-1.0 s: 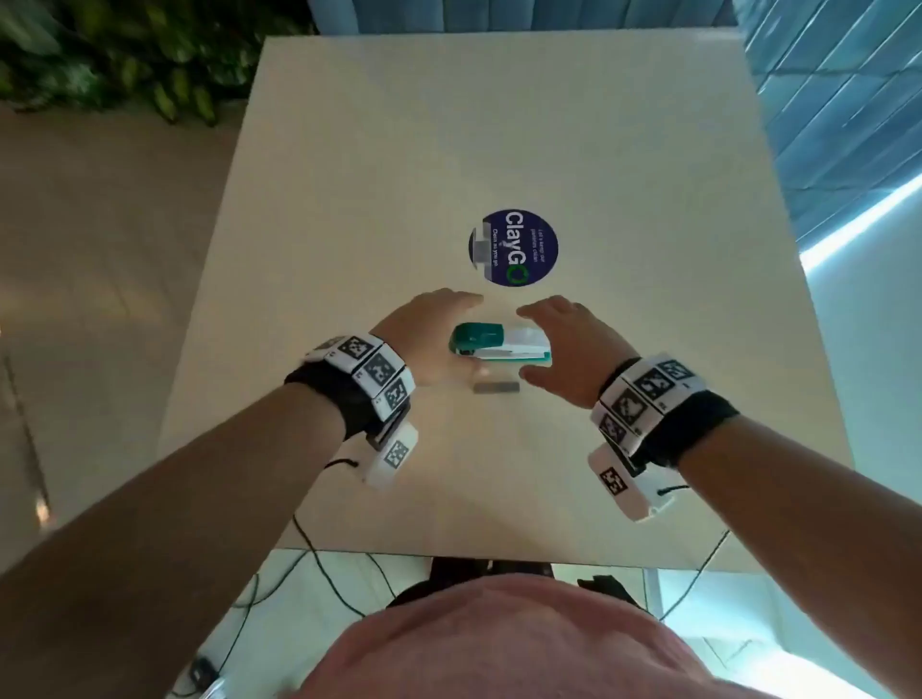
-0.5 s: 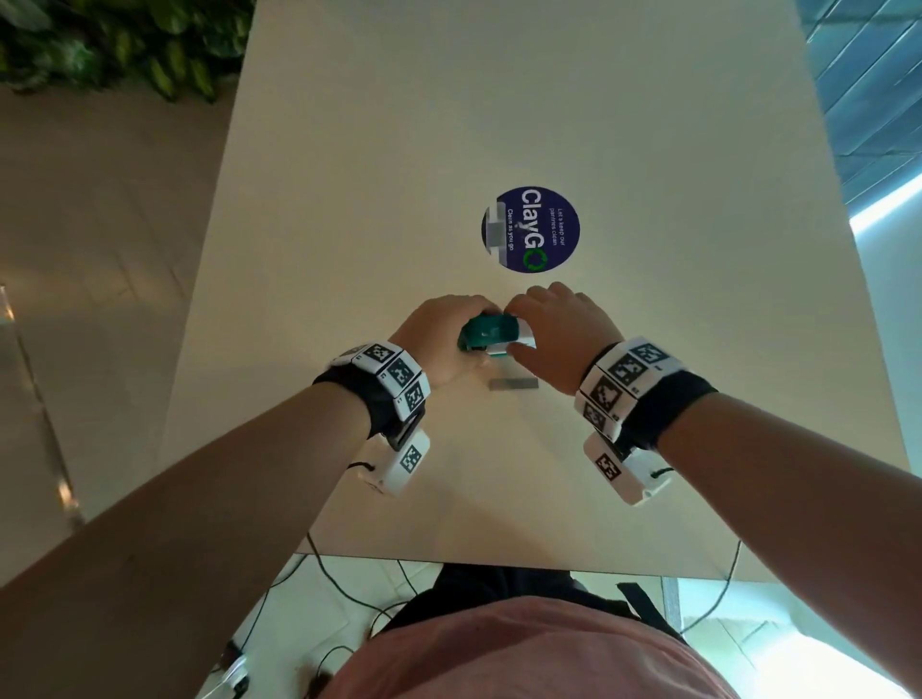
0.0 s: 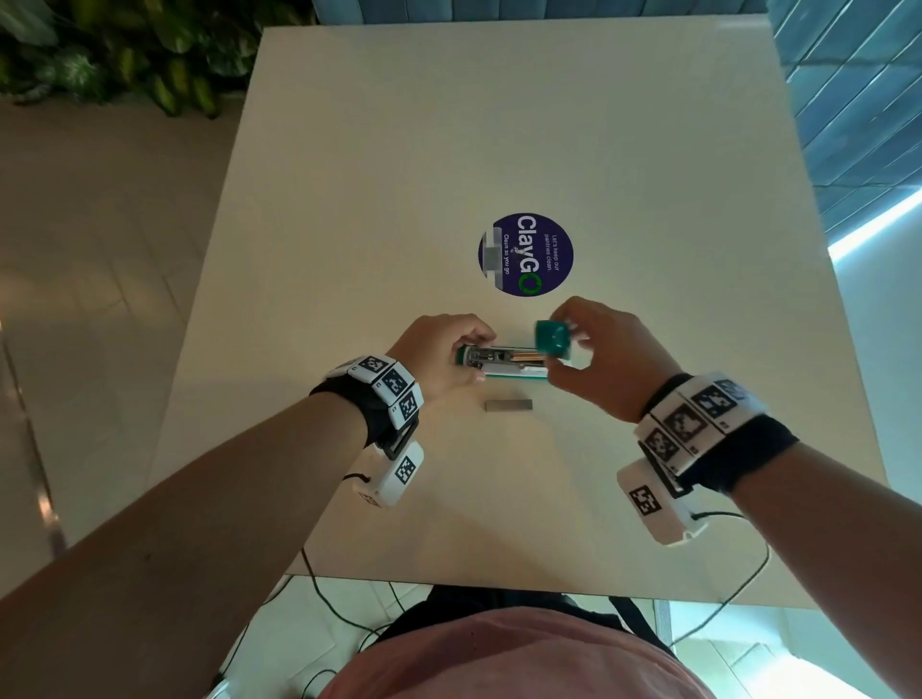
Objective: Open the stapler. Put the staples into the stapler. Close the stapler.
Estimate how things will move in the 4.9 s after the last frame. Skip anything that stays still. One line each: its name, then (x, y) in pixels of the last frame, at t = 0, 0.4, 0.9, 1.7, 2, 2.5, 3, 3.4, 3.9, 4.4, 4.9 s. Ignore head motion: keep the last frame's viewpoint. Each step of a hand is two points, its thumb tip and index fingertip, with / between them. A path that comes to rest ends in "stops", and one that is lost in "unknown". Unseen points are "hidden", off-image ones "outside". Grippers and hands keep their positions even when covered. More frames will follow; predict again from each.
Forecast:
green and white stapler: (519, 355) (546, 357) (545, 361) (550, 361) (550, 359) (551, 360) (552, 361) (551, 361) (551, 359) (518, 355) (506, 354)
silver strip of staples: (507, 405) (507, 405) (507, 405) (512, 397) (506, 350) (501, 354) (505, 357) (500, 357) (500, 357) (500, 357) hidden
left hand: (482, 382)/(490, 344) (482, 380)/(490, 342) (482, 381)/(492, 340) (509, 403)/(511, 398) (510, 358)/(509, 355) (501, 359)/(499, 358) (506, 359)/(509, 352) (482, 376)/(485, 332) (480, 377)/(478, 347) stops
right hand: (549, 363)/(546, 334) (618, 367)/(619, 347) (622, 372)/(615, 351) (621, 373)/(612, 350) (622, 374)/(613, 351) (621, 373)/(612, 351) (622, 374)/(611, 352) (626, 379)/(615, 351) (637, 380)/(632, 354) (535, 357)/(528, 322) (511, 368)/(494, 337)

